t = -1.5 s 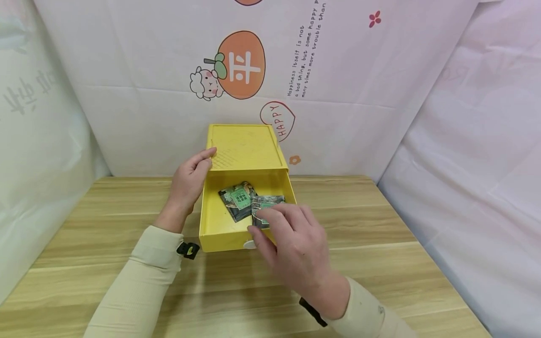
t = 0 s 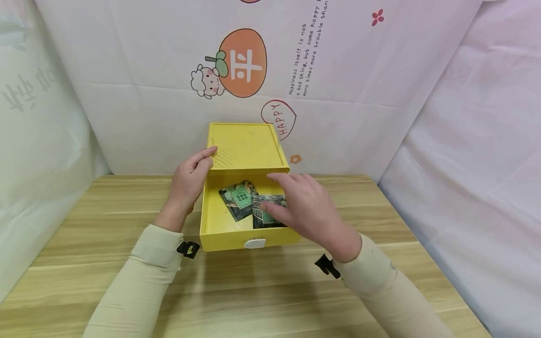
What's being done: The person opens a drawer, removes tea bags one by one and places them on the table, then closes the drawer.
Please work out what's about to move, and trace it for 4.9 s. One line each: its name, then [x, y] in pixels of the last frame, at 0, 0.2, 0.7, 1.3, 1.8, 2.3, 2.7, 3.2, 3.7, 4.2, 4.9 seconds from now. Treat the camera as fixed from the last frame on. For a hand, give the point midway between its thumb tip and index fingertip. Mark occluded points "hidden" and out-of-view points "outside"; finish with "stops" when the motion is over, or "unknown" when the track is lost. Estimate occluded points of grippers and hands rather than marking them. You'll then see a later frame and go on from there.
right hand: [270, 193] [270, 193] [267, 201] [269, 212] [271, 215] [274, 215] [274, 214] [274, 208] [277, 206] [283, 211] [281, 208]

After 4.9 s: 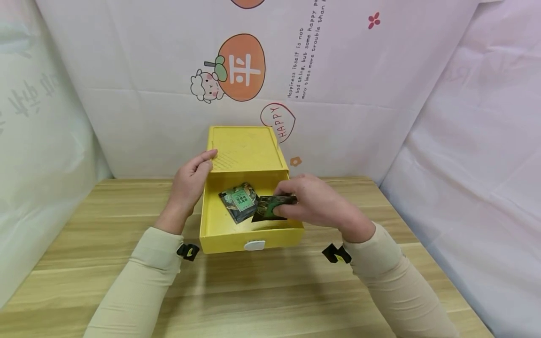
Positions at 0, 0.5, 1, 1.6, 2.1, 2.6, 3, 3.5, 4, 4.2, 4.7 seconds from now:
green and black tea bag packet: [274, 208] [279, 190] [290, 177] [302, 168] [311, 161] [316, 159] [318, 161] [310, 167] [305, 172] [303, 175] [298, 182]
right hand: [281, 210] [286, 194] [297, 180] [306, 169] [315, 157] [321, 154] [324, 158] [318, 163] [311, 170] [310, 173] [306, 182]

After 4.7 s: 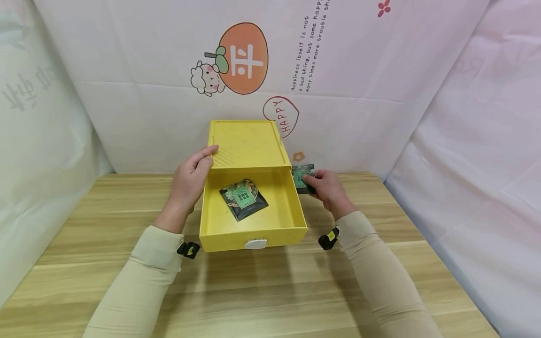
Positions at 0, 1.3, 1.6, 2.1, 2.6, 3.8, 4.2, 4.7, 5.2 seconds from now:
green and black tea bag packet: [302, 178] [300, 192] [300, 193] [301, 196] [302, 198] [302, 199] [302, 200] [305, 205] [305, 205]
right hand: [309, 178] [303, 196] [303, 199] [305, 204] [308, 205] [309, 204] [310, 203] [310, 195] [308, 181]

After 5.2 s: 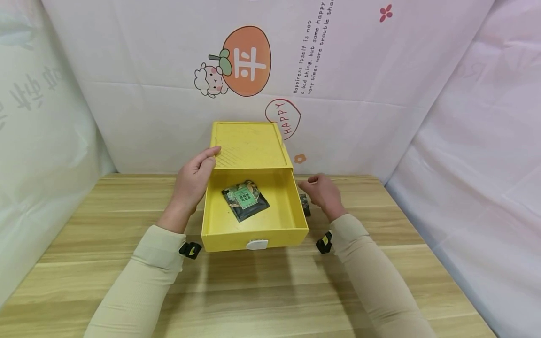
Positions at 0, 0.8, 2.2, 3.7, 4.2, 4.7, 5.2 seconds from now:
right hand: [309, 182] [308, 164] [285, 169] [256, 204] [256, 213] [258, 211] [256, 208]

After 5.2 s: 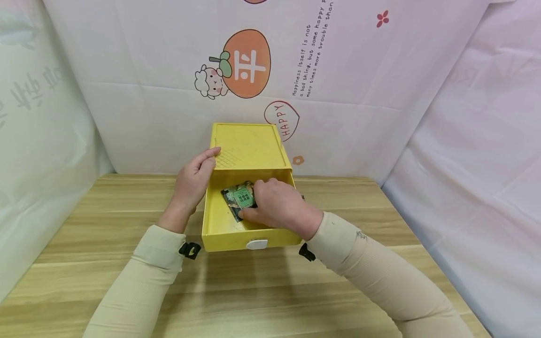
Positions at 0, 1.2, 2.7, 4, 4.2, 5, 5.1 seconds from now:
green and black tea bag packet: [243, 201] [241, 203] [237, 200] [246, 188] [249, 183] [265, 169] [268, 167]
right hand: [256, 209] [254, 209] [251, 199] [266, 194] [269, 190] [283, 176] [286, 174]

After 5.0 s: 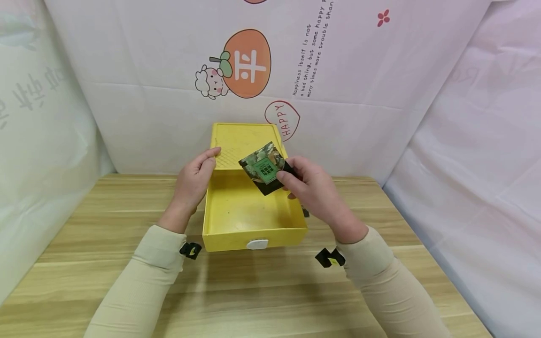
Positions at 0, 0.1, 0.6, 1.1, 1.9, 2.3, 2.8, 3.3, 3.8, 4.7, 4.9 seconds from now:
green and black tea bag packet: [265, 169] [268, 167] [285, 160] [299, 157] [314, 157] [318, 165] [320, 172] [322, 181] [320, 188] [319, 196] [320, 198]
right hand: [283, 176] [287, 174] [301, 166] [313, 164] [326, 164] [330, 171] [332, 178] [331, 187] [329, 194] [330, 201] [330, 203]

